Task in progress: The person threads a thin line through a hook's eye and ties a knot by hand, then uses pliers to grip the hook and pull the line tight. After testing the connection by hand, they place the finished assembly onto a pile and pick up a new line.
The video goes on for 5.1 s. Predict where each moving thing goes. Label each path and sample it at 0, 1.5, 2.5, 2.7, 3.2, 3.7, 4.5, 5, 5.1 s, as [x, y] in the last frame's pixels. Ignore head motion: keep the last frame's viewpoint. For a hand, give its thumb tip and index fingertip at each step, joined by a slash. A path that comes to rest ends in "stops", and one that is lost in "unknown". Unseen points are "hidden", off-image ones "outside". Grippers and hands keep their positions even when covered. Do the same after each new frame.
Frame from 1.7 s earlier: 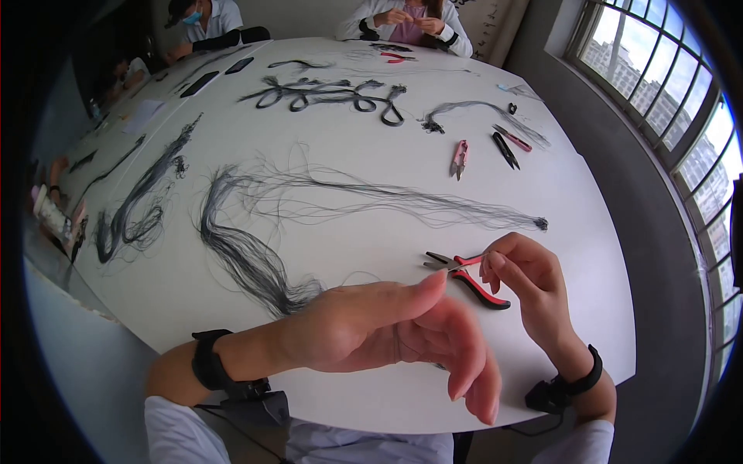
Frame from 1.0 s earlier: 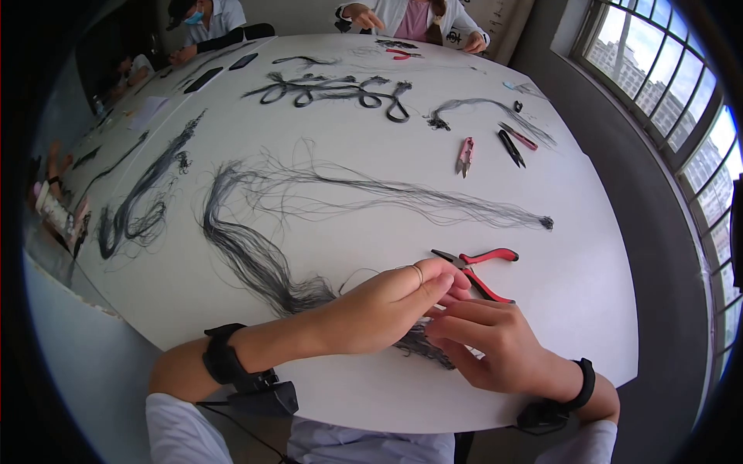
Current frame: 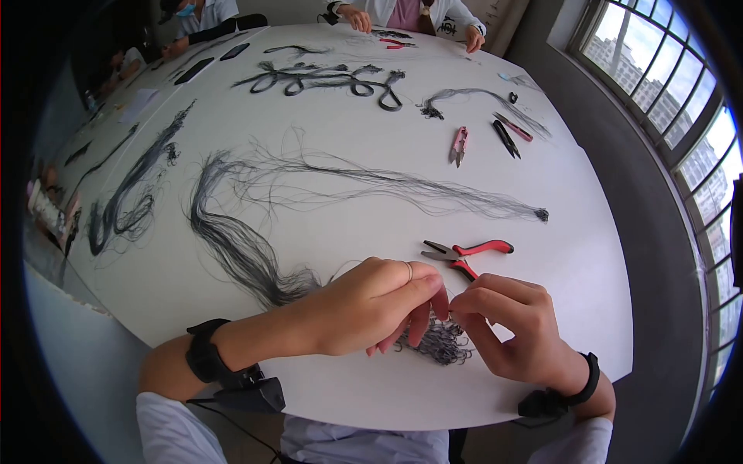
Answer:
red-handled pliers: [460, 256] [459, 258] [468, 258] [467, 261] [468, 269] [472, 256] [468, 266] [464, 261] [464, 260]
fishing hook with thin line: [449, 310] [441, 268] [427, 243] [426, 246] [428, 251] [429, 241] [435, 247] [429, 245] [428, 245]
left hand: [433, 268]/[440, 306] [428, 281]/[422, 309] [420, 253]/[421, 285] [421, 256]/[423, 287] [424, 257]/[426, 289] [422, 249]/[424, 282] [430, 252]/[432, 287] [422, 250]/[426, 282] [421, 249]/[423, 279]
right hand: [466, 317]/[458, 313] [470, 279]/[486, 262] [460, 283]/[477, 270] [457, 284]/[479, 275] [456, 285]/[482, 286] [462, 281]/[478, 271] [462, 281]/[488, 287] [456, 273]/[470, 259] [457, 270]/[470, 256]

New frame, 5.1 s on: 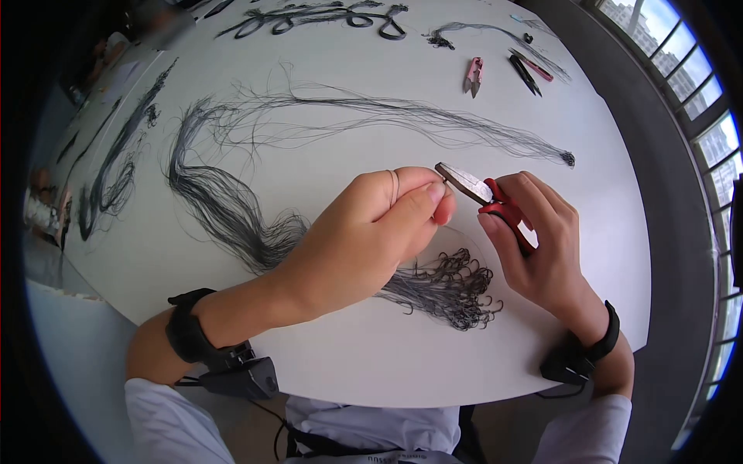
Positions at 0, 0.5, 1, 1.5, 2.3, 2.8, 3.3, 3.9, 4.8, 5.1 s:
red-handled pliers: [492, 201] [486, 191] [484, 187] [491, 186] [489, 185] [476, 207] [489, 205] stops
fishing hook with thin line: [446, 181] [446, 173] [452, 174] [456, 170] [457, 172] [462, 195] [480, 232] [482, 255] stops
left hand: [438, 184]/[440, 225] [433, 177]/[432, 216] [434, 180]/[433, 219] [432, 175]/[431, 214] [428, 177]/[422, 216] [443, 185]/[419, 234] [463, 230]/[446, 276] [457, 256]/[469, 245] [454, 264]/[474, 257] [453, 267]/[464, 261]
right hand: [481, 214]/[497, 198] [482, 198]/[495, 188] [483, 201]/[488, 203] [494, 195]/[500, 197] [496, 196]/[490, 208] [482, 227]/[490, 197] [487, 253]/[472, 262] [495, 264]/[487, 290] [498, 264]/[489, 285] [495, 264]/[486, 283]

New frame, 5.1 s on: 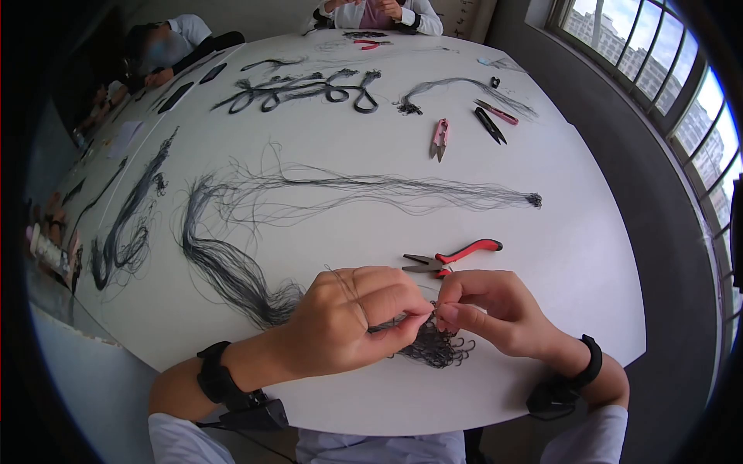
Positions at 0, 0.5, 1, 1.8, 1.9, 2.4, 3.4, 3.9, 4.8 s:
fishing hook with thin line: [435, 306] [439, 304] [432, 305] [433, 300] [433, 301] [433, 291] stops
left hand: [413, 317]/[418, 311] [413, 307]/[421, 302] [413, 306]/[423, 299] [418, 305]/[422, 296] [419, 306]/[424, 296] [416, 296]/[420, 292] stops
right hand: [447, 311]/[443, 326] [448, 304]/[445, 316] [439, 312]/[438, 316] [448, 307]/[443, 301] [447, 308]/[444, 303] [445, 297]/[447, 294] [445, 301]/[443, 307] [452, 293]/[451, 317] [451, 294]/[445, 317]

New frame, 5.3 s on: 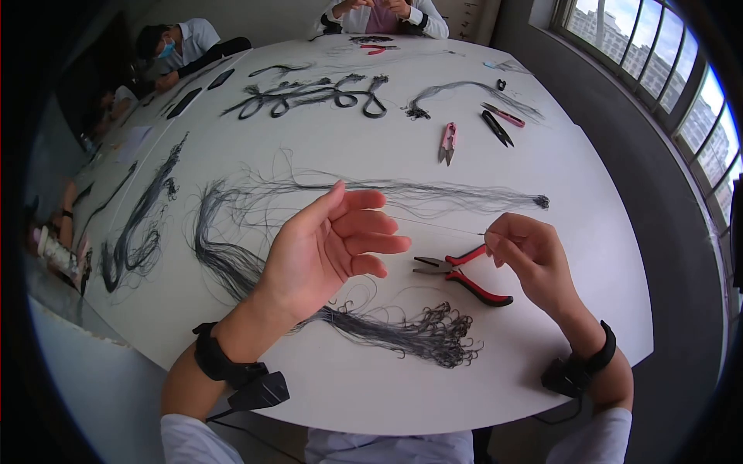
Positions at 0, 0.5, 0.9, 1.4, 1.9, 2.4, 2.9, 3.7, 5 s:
fishing hook with thin line: [483, 234] [523, 199] [536, 200] [541, 199] hidden hidden hidden hidden hidden
left hand: [332, 179]/[374, 194] [254, 158]/[278, 150] [243, 152]/[269, 161] [322, 175]/[360, 192] [398, 248]/[401, 254] [403, 297]/[405, 283] [422, 310]/[423, 303] [412, 309]/[411, 302] [413, 302]/[409, 297]
right hand: [492, 237]/[490, 251] [526, 199]/[526, 209] [538, 199]/[541, 208] [544, 199]/[546, 209] [528, 197]/[532, 205] [466, 296]/[468, 289] [452, 308]/[448, 301] [447, 314]/[445, 308] [451, 309]/[450, 299]

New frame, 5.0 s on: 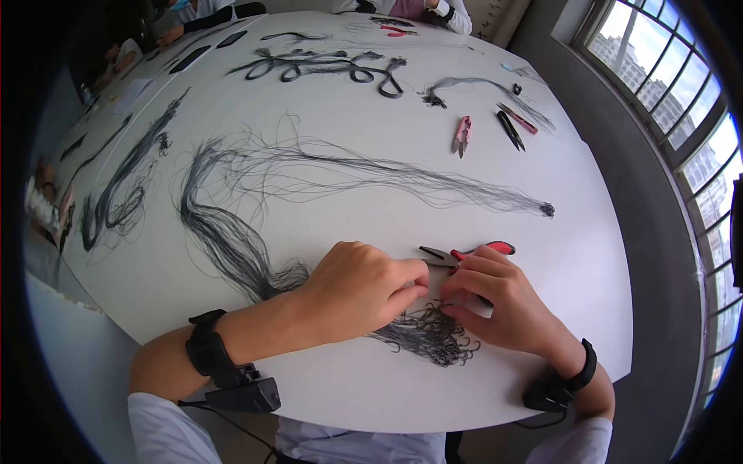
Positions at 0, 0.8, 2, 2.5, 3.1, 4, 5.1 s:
fishing hook with thin line: [440, 304] [441, 296] [429, 316] [406, 385] [573, 280] [422, 346] [418, 378]
left hand: [417, 294]/[413, 289] [421, 296]/[424, 291] [399, 178]/[463, 217] [402, 186]/[458, 161] [455, 255]/[457, 349] [388, 167]/[468, 160] [458, 281]/[493, 264]
right hand: [454, 306]/[456, 296] [457, 303]/[455, 294] [445, 326]/[448, 324] [428, 383]/[431, 380] [583, 285]/[566, 325] [441, 344]/[439, 346] [435, 383]/[433, 378]

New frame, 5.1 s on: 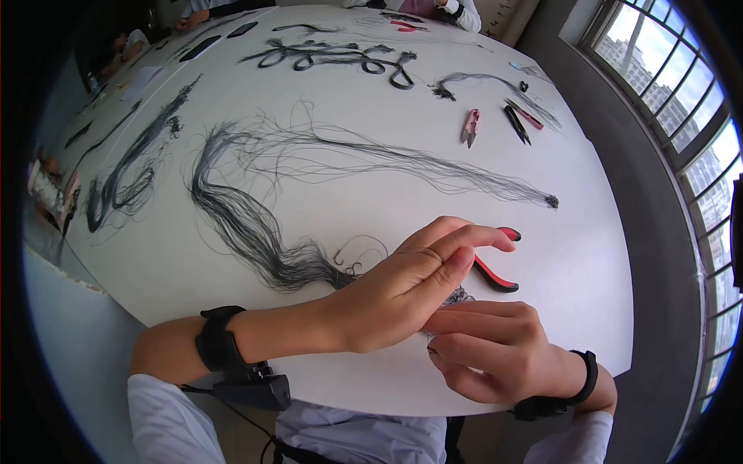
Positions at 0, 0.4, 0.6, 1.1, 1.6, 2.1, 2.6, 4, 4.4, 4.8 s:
fishing hook with thin line: [431, 350] [539, 321] [569, 311] [586, 372] [446, 365] [595, 279] [554, 236] [465, 287] [456, 291] [464, 301]
left hand: [472, 250]/[502, 240] [474, 244]/[502, 294] [484, 247]/[505, 321] [475, 226]/[514, 299] [366, 111]/[431, 121] [499, 288]/[505, 362] [517, 359]/[466, 446] [422, 159]/[469, 202] [422, 156]/[482, 185] [444, 288]/[447, 296]
right hand: [446, 357]/[445, 350] [533, 317]/[525, 334] [543, 316]/[534, 324] [576, 378]/[549, 373] [469, 368]/[459, 367] [583, 296]/[558, 318] [562, 246]/[540, 278] [474, 303]/[480, 300] [464, 309]/[468, 305] [477, 314]/[484, 309]

